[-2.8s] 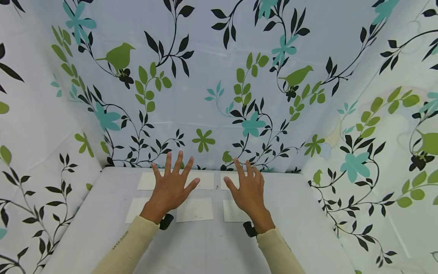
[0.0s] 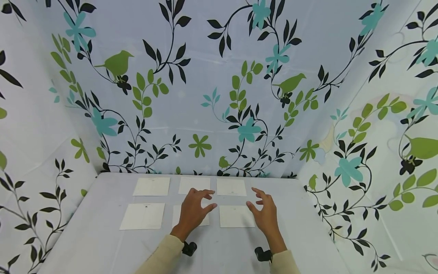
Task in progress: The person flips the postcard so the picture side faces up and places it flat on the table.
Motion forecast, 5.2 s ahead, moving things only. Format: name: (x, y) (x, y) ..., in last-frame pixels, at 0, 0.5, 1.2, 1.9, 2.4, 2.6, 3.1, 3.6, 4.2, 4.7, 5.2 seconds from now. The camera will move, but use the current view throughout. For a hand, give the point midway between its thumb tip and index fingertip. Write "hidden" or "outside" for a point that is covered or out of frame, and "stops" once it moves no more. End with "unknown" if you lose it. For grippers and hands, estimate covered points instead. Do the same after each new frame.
green postcard with white characters and white back: (237, 216) (237, 216) (237, 216) (236, 216) (236, 216) (236, 215) (237, 214) (238, 212) (237, 209) (234, 207) (234, 207)
left hand: (212, 198) (214, 203) (217, 210) (220, 215) (219, 215) (219, 215) (219, 213) (218, 211) (217, 208) (213, 204) (212, 204)
right hand: (246, 195) (246, 201) (247, 208) (244, 211) (246, 211) (246, 211) (247, 212) (249, 210) (248, 206) stops

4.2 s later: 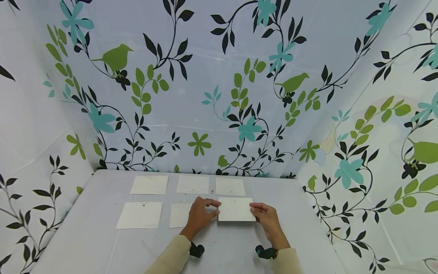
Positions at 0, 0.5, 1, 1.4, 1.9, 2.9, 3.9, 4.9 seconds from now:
green postcard with white characters and white back: (237, 209) (234, 207) (234, 207) (234, 206) (233, 204) (234, 202) stops
left hand: (216, 208) (212, 204) stops

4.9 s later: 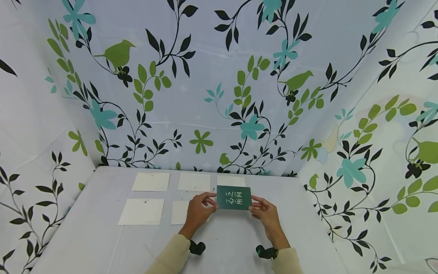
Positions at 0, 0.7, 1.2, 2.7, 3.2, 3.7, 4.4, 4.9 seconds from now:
green postcard with white characters and white back: (234, 198) (234, 201) (233, 203) (233, 207) stops
left hand: (213, 199) (214, 204) (213, 206) (214, 211) (212, 210) (208, 207) (202, 207) (195, 207)
right hand: (247, 201) (247, 206) (246, 210) (247, 215) (247, 214) (243, 210) (235, 208) (229, 207)

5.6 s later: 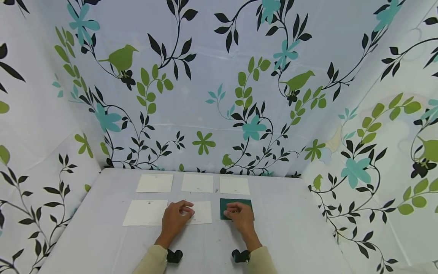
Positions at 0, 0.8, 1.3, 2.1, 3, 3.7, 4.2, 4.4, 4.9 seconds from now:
left hand: (190, 208) (180, 209) (176, 210) (177, 212) (176, 212) (175, 209) stops
right hand: (223, 209) (216, 210) (212, 211) (208, 212) (207, 210) (210, 209) stops

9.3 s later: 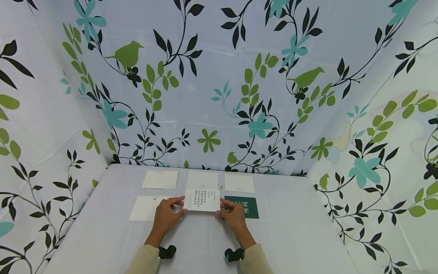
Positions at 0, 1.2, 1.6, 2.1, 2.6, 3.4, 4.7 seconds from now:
left hand: (182, 203) (181, 207) (181, 209) (179, 209) (168, 206) (152, 208) (134, 209)
right hand: (215, 206) (214, 209) (213, 210) (214, 210) (208, 209) (192, 210) (168, 215)

